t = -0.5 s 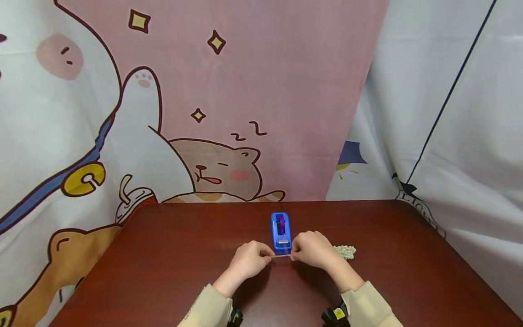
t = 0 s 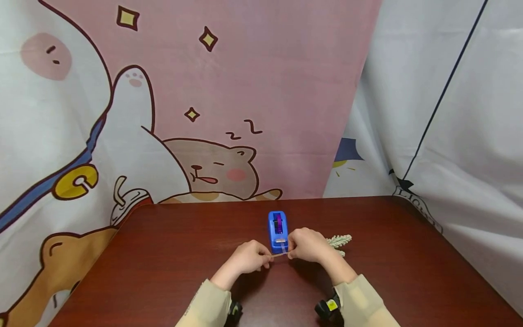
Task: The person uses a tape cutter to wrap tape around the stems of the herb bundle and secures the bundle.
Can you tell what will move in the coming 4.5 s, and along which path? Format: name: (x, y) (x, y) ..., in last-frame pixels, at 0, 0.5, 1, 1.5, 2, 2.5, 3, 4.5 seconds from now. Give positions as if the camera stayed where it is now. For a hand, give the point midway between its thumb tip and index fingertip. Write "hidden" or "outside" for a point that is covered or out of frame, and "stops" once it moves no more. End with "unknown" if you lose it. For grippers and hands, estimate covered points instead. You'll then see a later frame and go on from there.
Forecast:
left hand: (277, 262) (274, 260) (275, 258) (274, 253) (273, 253) (273, 254) (272, 245) (280, 222)

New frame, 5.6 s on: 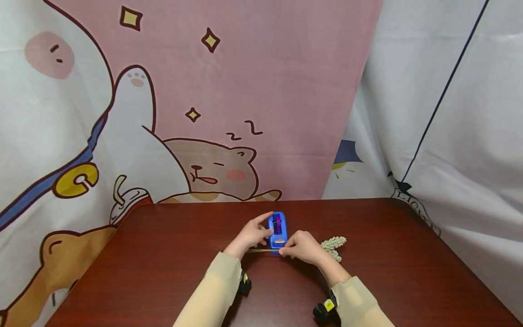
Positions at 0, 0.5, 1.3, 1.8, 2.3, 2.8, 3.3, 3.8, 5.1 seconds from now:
herb bundle with pale heads and thin stems: (279, 251) (279, 255) (282, 247) (283, 243) (285, 242) (284, 244) (285, 243) (285, 241) (283, 238)
left hand: (279, 222) (279, 222) (275, 228) (274, 249) (274, 246) (272, 245) (273, 245) (275, 242) (274, 239)
right hand: (287, 255) (288, 259) (290, 251) (291, 247) (293, 244) (291, 243) (291, 245) (292, 244) (290, 236)

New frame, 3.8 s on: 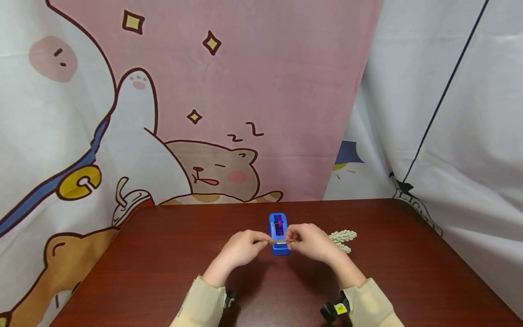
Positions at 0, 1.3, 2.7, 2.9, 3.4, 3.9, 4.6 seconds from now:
herb bundle with pale heads and thin stems: (287, 242) (285, 239) (291, 245) (293, 252) (292, 264) (289, 270) (291, 278)
left hand: (277, 243) (275, 240) (267, 249) (264, 254) (259, 271) (259, 279) (257, 283)
right hand: (294, 245) (292, 237) (298, 248) (301, 254) (301, 266) (298, 272) (299, 280)

